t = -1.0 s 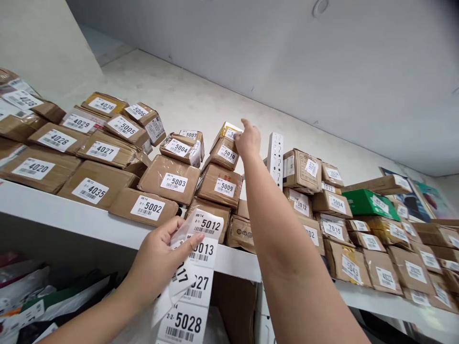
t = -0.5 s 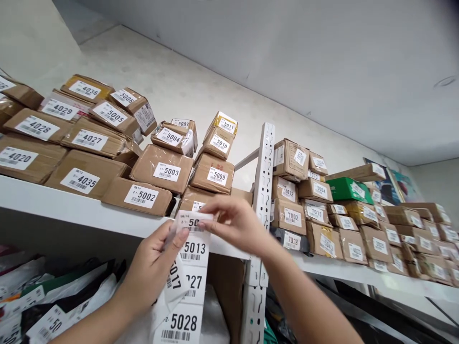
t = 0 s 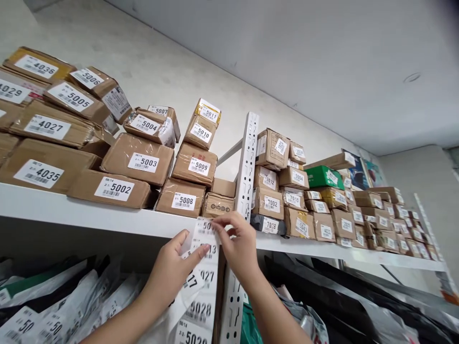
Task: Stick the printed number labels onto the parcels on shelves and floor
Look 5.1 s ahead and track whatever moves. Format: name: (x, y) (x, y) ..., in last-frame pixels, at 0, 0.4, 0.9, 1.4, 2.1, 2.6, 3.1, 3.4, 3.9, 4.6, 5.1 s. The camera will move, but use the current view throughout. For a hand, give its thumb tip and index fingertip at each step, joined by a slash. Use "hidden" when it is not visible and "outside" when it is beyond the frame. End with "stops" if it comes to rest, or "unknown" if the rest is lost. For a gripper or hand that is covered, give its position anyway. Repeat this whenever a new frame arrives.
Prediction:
long strip of number labels: (199, 291) (195, 291) (202, 291) (224, 276) (239, 284) (237, 286) (236, 291) (232, 294) (211, 314) (215, 308) (215, 313)
number label 5012: (207, 228) (220, 211) stops
number label 5013: (205, 250) (203, 242) (211, 224) (222, 188) (223, 188) (223, 189) (224, 187) (226, 188) hidden hidden hidden
small flat cardboard box: (224, 188) (224, 188) (224, 188) (224, 188) (222, 188) (222, 188) (223, 188) (223, 188) (224, 214) stops
number label 5027: (204, 277) (201, 269) (211, 247) (227, 234) hidden hidden hidden hidden hidden hidden hidden
number label 5028: (197, 312) (198, 301) (208, 277) (226, 254) (243, 260) (241, 255) (241, 248) (238, 251) hidden hidden hidden
number label 5029: (192, 336) (190, 337) (199, 310) (225, 280) (241, 285) (239, 278) (239, 268) (236, 271) hidden hidden hidden
number label 5012: hidden hidden outside (224, 312) (238, 314) (238, 303) (238, 291) (234, 294) hidden hidden hidden
number label 5019: hidden hidden hidden hidden outside (236, 332) (234, 316) (231, 321) hidden hidden hidden
left hand: (207, 242)/(199, 249) (198, 244)/(198, 253) (210, 222)/(207, 229) (217, 207)/(210, 207) (226, 204)/(224, 197) (220, 204)/(220, 199) (217, 202)/(216, 201) (218, 204)/(218, 197) (203, 238)/(203, 213) (212, 245)/(204, 217) (209, 245)/(203, 218)
right hand: (217, 220)/(215, 224) (225, 213)/(223, 209) (216, 224)/(215, 219) (230, 185)/(227, 186) (224, 198)/(227, 187) (225, 200)/(227, 185) (225, 197)/(228, 184) (226, 198)/(228, 181) (233, 243)/(227, 233) (226, 246)/(218, 237) (227, 245)/(221, 236)

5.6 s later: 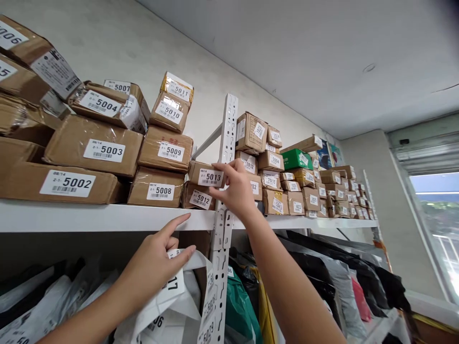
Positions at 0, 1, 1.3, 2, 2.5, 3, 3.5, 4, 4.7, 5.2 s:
long strip of number labels: (194, 296) outside outside outside outside outside outside outside outside outside
black plastic mailer: hidden outside outside outside outside outside outside (113, 334) (112, 336) (115, 318)
left hand: (194, 242)/(187, 215) outside outside outside (73, 342)/(89, 331) (79, 324)/(90, 320) (112, 336)/(120, 323) outside outside outside
right hand: (213, 187)/(211, 166) outside outside outside outside outside outside outside outside outside

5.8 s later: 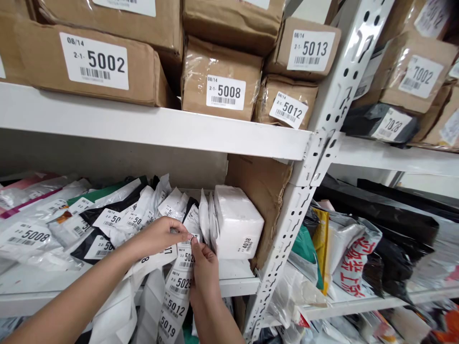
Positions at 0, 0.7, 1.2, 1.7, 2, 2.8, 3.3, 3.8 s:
long strip of number labels: (178, 291) (178, 293) (189, 305) (178, 286) (179, 272) (186, 285) (193, 302) (218, 305)
number label 5028: (186, 259) (186, 260) (194, 261) (196, 239) (197, 232) (198, 227) (200, 228) hidden
number label 5029: (181, 283) (180, 286) (195, 284) (187, 261) (188, 248) (197, 244) (198, 256) (221, 267)
number label 5012: (174, 308) (174, 309) (176, 300) (178, 289) (179, 270) (194, 262) (195, 280) (219, 290)
number label 5019: (167, 329) (168, 331) outside (172, 314) (171, 293) (188, 287) (195, 313) (218, 310)
left hand: (193, 234)/(189, 239) (194, 237)/(186, 237) (190, 229)/(186, 233) (188, 227)/(202, 231) (194, 223)/(196, 234) (202, 226)/(197, 227) (197, 224)/(196, 221) (194, 230)/(212, 233)
right hand: (193, 235)/(188, 244) (192, 238)/(190, 244) (200, 250)/(200, 271) (199, 241)/(196, 232) (200, 231)/(198, 228) (204, 236)/(197, 235) (206, 257)/(198, 262) (225, 269)/(220, 265)

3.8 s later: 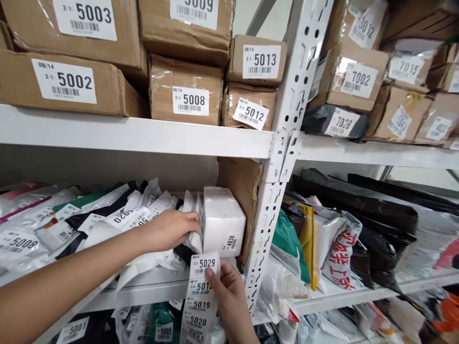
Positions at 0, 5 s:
long strip of number labels: (200, 301) outside
left hand: (180, 230)/(198, 233) (197, 336)/(193, 329)

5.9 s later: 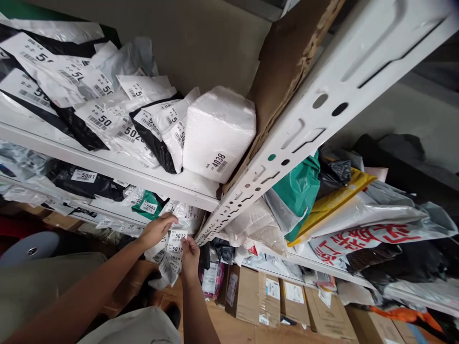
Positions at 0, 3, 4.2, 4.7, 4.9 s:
long strip of number labels: (172, 256) (175, 272) (154, 257) (163, 252) (161, 253)
number label 5019: (175, 250) (174, 261) (154, 250) (165, 245) (164, 245)
left hand: (172, 221)/(176, 224) (157, 243)/(157, 241) (165, 237)/(168, 229) (164, 239)/(166, 228) unknown
right hand: (183, 237)/(179, 235) (176, 264)/(176, 264) (158, 251)/(157, 249) (168, 248)/(166, 249) (166, 248)/(164, 248)

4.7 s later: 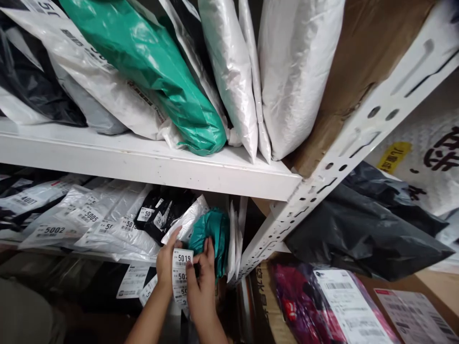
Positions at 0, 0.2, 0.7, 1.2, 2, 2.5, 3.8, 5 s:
long strip of number labels: (181, 279) (179, 279) (179, 273) (181, 273) (185, 271) (182, 277) (153, 289) (168, 330)
number label 5019: (183, 258) (180, 258) (179, 238) (183, 241) (188, 240) (189, 251) (173, 240) (179, 228)
crumpled green plastic mailer: (208, 234) (209, 235) (216, 238) (217, 238) (216, 239) (208, 244) stops
right hand: (191, 265)/(187, 267) (187, 262)/(182, 263) (188, 240)/(186, 240) (192, 243)/(188, 244) (195, 242)/(192, 248) (191, 254)/(189, 256) (180, 242)/(170, 245) (219, 285)/(217, 286)

